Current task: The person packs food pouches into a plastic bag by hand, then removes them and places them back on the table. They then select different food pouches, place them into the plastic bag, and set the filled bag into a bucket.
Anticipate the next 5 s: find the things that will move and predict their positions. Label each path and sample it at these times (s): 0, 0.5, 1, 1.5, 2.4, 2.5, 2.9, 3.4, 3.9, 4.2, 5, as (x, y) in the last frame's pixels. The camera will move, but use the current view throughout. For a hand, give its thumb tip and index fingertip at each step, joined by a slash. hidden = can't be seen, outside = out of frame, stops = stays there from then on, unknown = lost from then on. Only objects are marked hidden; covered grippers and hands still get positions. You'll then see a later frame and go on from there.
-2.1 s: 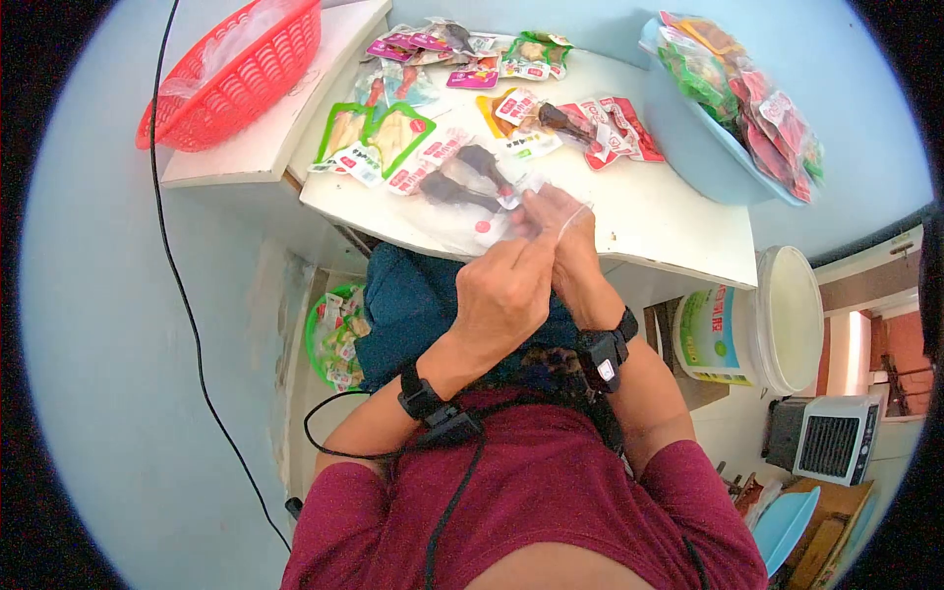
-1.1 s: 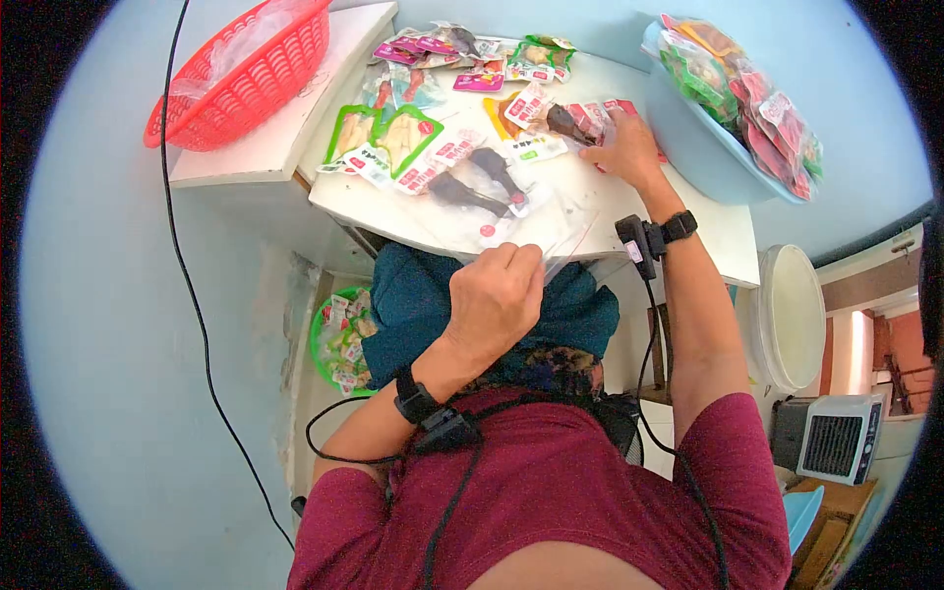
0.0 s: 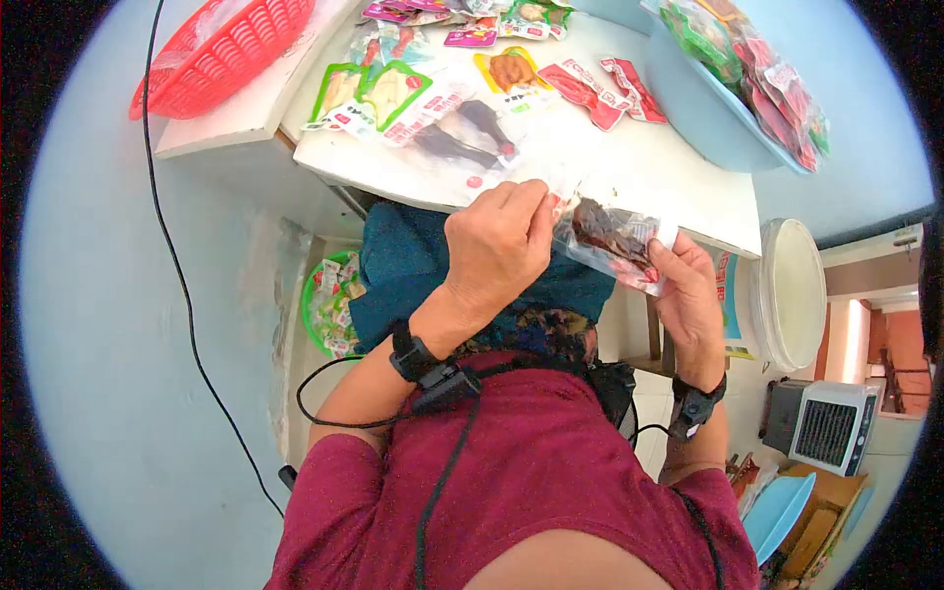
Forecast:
dark meat pouch with red and white label: (608, 236) (485, 160) (450, 137) (437, 140) (440, 141) (440, 141) (440, 141) (440, 141) hidden hidden hidden
dark duck leg pouch with white barcode label: outside outside outside outside outside outside outside (612, 112) (669, 243) (653, 262) (557, 180)
left hand: (542, 200)/(540, 193) (542, 196)/(540, 184) (533, 191)/(533, 180) (536, 195)/(538, 184) (459, 0)/(451, 17) outside/(458, 12) outside (606, 186)/(600, 201) (553, 238)/(549, 196) (542, 217)/(538, 205) (548, 200)/(551, 194)
right hand: (655, 240)/(640, 228) (582, 194)/(557, 178) (513, 151)/(490, 142) (491, 170)/(494, 177) (632, 210)/(617, 208) (636, 207)/(623, 208) (660, 180)/(639, 177) (628, 196)/(613, 177) (715, 282)/(698, 267) (697, 292)/(682, 280) (621, 215)/(602, 221)

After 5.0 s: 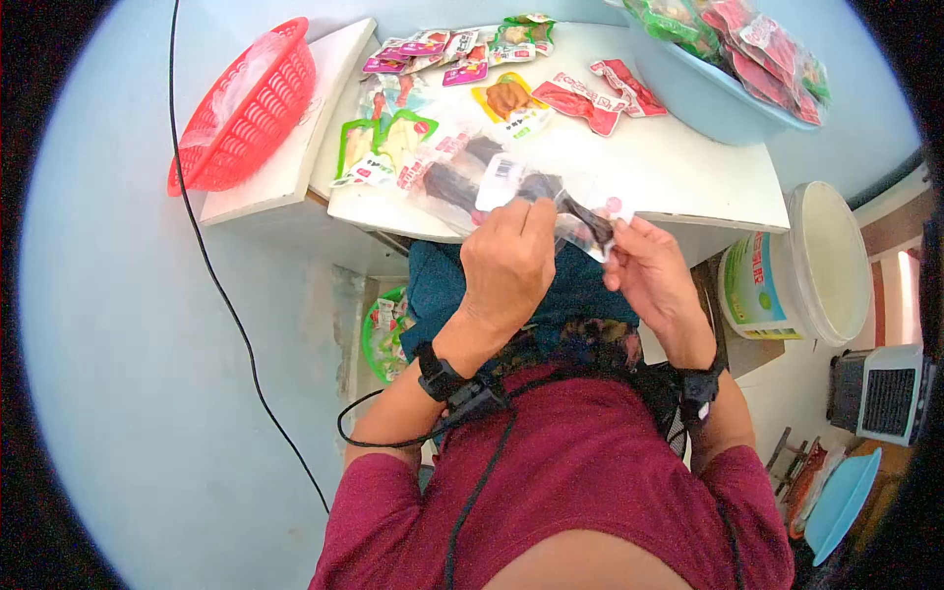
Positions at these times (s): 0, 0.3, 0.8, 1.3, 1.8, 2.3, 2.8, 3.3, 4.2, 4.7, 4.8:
clear zip bag with dark meat pouches: (494, 189) (485, 184) (484, 179) (482, 180) (503, 188) (496, 176) (473, 141) (508, 116) (541, 131) (549, 134) (552, 134)
dark duck leg pouch with white barcode label: (549, 199) (491, 166) (487, 161) (473, 153) hidden hidden hidden hidden hidden hidden hidden
left hand: (546, 218)/(546, 213) (545, 212)/(546, 205) (547, 211)/(546, 202) (550, 217)/(547, 208) (489, 269)/(499, 233) (529, 245)/(540, 225) (324, 73)/(348, 67) (407, 88)/(429, 86) (514, 75)/(504, 70) (521, 88)/(503, 86) (534, 80)/(519, 65)
right hand: (621, 218)/(605, 228) (563, 185)/(550, 192) (560, 187)/(559, 189) (523, 168)/(520, 182) (622, 190)/(617, 175) (589, 189)/(584, 169) outside/(534, 4) (593, 33)/(581, 44) (600, 67)/(582, 63) (602, 63)/(586, 69) (604, 62)/(587, 70)

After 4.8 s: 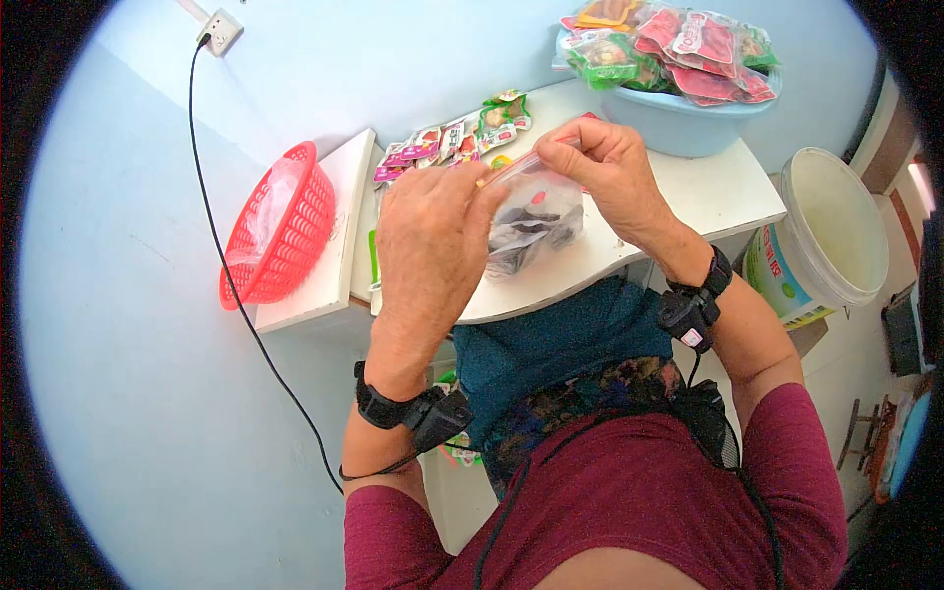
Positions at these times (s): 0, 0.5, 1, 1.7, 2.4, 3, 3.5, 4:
clear zip bag with dark meat pouches: (528, 217) (536, 222) (510, 227) (524, 244) (495, 264) (620, 229) (855, 208) hidden
left hand: (492, 186)/(478, 176) (508, 186)/(499, 181) (431, 234)/(422, 224) (488, 219)/(483, 243) (496, 233)/(502, 228) (481, 223)/(498, 232) (522, 243)/(530, 253) (528, 250)/(528, 251)
right hand: (543, 148)/(535, 158) (534, 172)/(527, 172) (546, 166)/(539, 170) (547, 186)/(542, 189) (541, 263)/(509, 226) (675, 234)/(661, 185) (872, 208)/(871, 194) (813, 244)/(806, 236)

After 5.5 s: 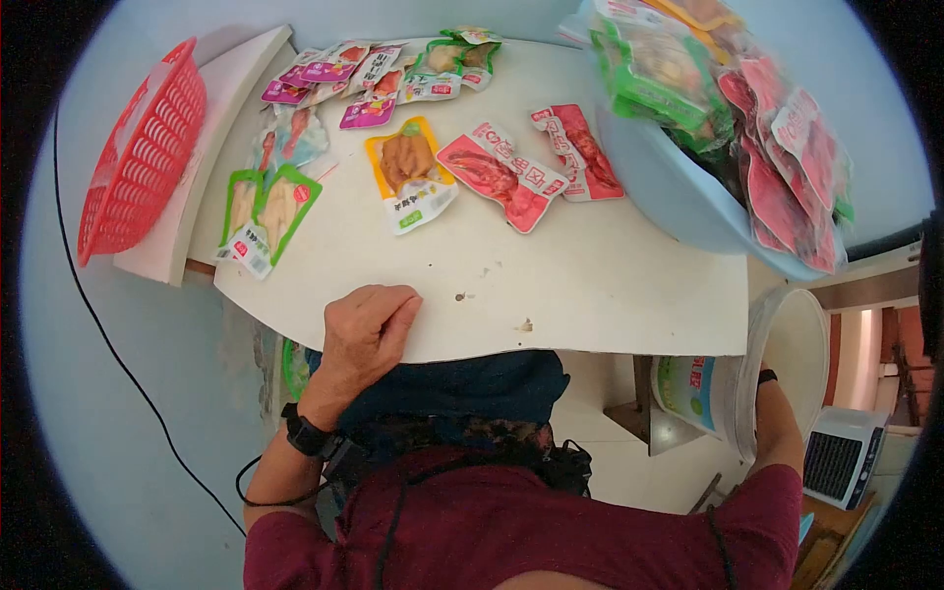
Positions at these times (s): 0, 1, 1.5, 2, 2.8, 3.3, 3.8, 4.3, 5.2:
empty clear zip bag: hidden hidden (80, 179) (98, 150) (110, 139) hidden (288, 451) (401, 455) (350, 439)
left hand: (412, 302)/(408, 300) (414, 304)/(409, 300) (344, 290)/(343, 281) (106, 144)/(105, 139) (99, 139)/(106, 139) unknown
right hand: (737, 361)/(742, 357) (746, 366)/(745, 357) (840, 364)/(840, 366) (429, 319)/(432, 289) (426, 303)/(424, 281) (417, 295)/(426, 266) (379, 372)/(360, 366) (415, 426)/(421, 408) (442, 431)/(443, 419)

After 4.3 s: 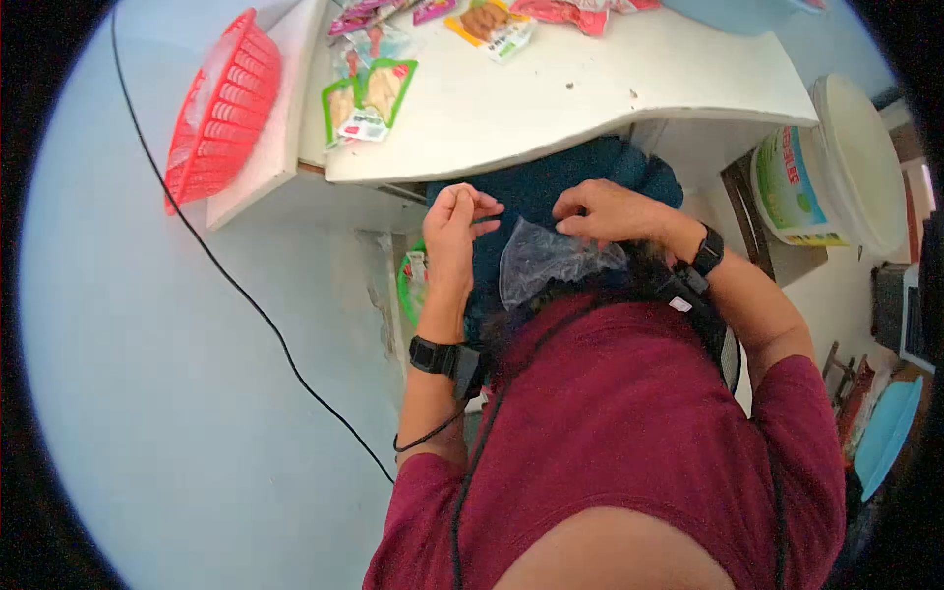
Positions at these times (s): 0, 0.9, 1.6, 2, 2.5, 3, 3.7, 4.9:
empty clear zip bag: (553, 261) (503, 217) (494, 204) (514, 211) (519, 206) (513, 197) (357, 174) (410, 92)
left hand: (466, 186)/(477, 191) (447, 209)/(459, 215) (399, 193)/(404, 204) (407, 195)/(415, 204) (394, 203)/(424, 205) (400, 213)/(421, 213) (298, 214)/(308, 208) (448, 136)/(434, 118)
right hand: (560, 228)/(560, 219) (589, 209)/(586, 204) (590, 160)/(584, 148) (608, 134)/(598, 133) (609, 80)/(605, 107) (598, 78)/(598, 106) (555, 43)/(555, 46) (470, 83)/(449, 109)

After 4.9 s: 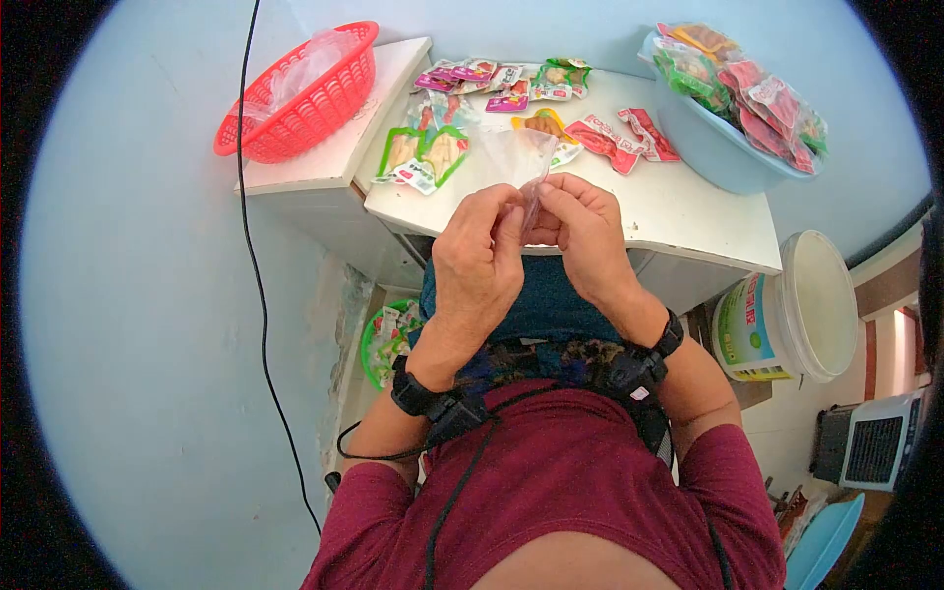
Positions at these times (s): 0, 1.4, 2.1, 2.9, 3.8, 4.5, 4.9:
empty clear zip bag: (519, 170) (512, 177) (493, 200) (464, 174) stops
bunch of purple snack pouches: (454, 75) (454, 75) (454, 75) (454, 75) (435, 81) (451, 72) (459, 74)
left hand: (517, 209)/(513, 193) (533, 241)/(515, 211) (444, 190)/(437, 189) (511, 187)/(508, 186) stops
right hand: (544, 180)/(521, 191) (541, 190)/(536, 205) (539, 210)/(550, 219) (547, 126)/(545, 131) (412, 79)/(428, 74) (455, 86)/(454, 84) (481, 84)/(475, 79)

